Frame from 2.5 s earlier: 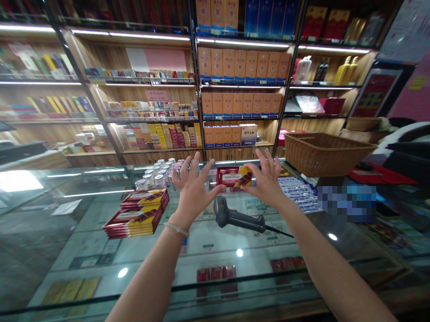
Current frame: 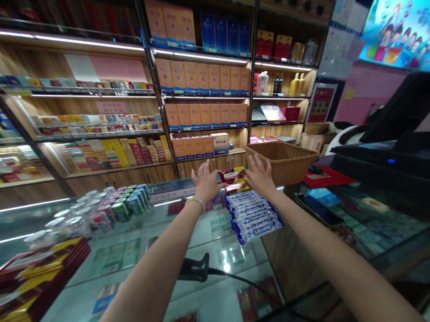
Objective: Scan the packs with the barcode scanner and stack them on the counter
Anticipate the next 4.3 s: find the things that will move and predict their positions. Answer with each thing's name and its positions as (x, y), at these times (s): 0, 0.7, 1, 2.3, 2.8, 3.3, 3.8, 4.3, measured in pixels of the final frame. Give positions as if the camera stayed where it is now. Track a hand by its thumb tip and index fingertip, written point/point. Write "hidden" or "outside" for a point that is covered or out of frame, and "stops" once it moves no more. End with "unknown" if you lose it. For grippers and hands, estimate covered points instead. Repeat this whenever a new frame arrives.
red and yellow chocolate pack: (233, 175) (233, 176) (231, 176) (232, 185) stops
left hand: (226, 183)/(219, 175) (228, 181)/(222, 175) (227, 182)/(221, 177) (226, 186)/(226, 182) (226, 186)/(224, 175) (206, 185)/(204, 170) (171, 200)/(169, 183) (148, 225)/(149, 206)
right hand: (246, 179)/(246, 174) (245, 177)/(242, 174) (244, 175)/(240, 173) (237, 184)/(239, 178) (236, 182)/(236, 174) (217, 183)/(216, 171) (188, 193)/(190, 177) (175, 214)/(178, 195)

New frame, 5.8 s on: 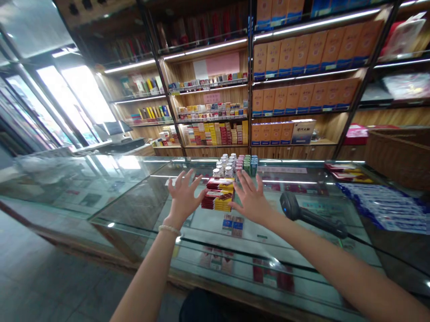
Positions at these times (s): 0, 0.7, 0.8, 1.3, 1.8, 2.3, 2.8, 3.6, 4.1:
red and yellow chocolate pack: (218, 194) (218, 194) (218, 194) (218, 194) (235, 176) (283, 161) (291, 165) (293, 166) (295, 168)
left hand: (207, 188)/(202, 177) (210, 203)/(205, 194) (210, 202)/(205, 194) (209, 201)/(205, 194) (226, 182)/(221, 174) (273, 167)/(266, 159) (282, 173)/(275, 165) (281, 174)/(274, 164) (282, 176)/(274, 161)
right hand: (229, 201)/(233, 183) (229, 206)/(233, 192) (229, 206)/(233, 192) (230, 205)/(233, 192) (249, 183)/(250, 171) (301, 170)/(300, 158) (309, 174)/(308, 162) (308, 177)/(316, 156) (311, 180)/(316, 162)

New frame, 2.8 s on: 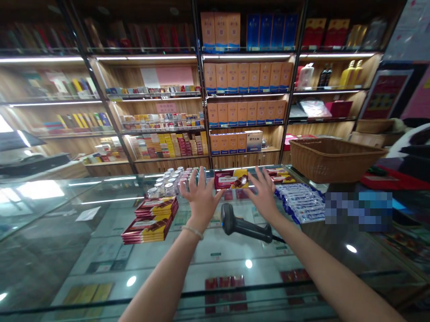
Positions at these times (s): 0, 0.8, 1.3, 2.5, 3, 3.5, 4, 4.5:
red and yellow chocolate pack: (231, 180) (231, 181) (233, 183) (240, 199) (240, 200) (237, 193) (238, 193) (228, 185)
left hand: (222, 189)/(216, 182) (221, 191)/(214, 181) (223, 193)/(213, 178) (238, 205)/(237, 187) (242, 207)/(238, 187) (239, 206)/(230, 184) (234, 204)/(230, 181) (224, 195)/(218, 178)
right hand: (247, 187)/(245, 175) (244, 191)/(249, 169) (246, 193)/(248, 176) (244, 199)/(242, 179) (245, 201)/(243, 184) (247, 200)/(247, 182) (250, 199)/(250, 182) (243, 196)/(246, 171)

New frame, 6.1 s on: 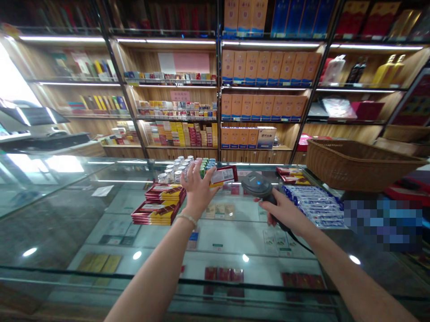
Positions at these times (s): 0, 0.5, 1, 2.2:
dark gray barcode scanner: (265, 194) (259, 203) (259, 202) (249, 212)
right hand: (258, 204)/(255, 198) (251, 211)/(250, 199) (251, 213)/(251, 198) (247, 221)/(246, 207)

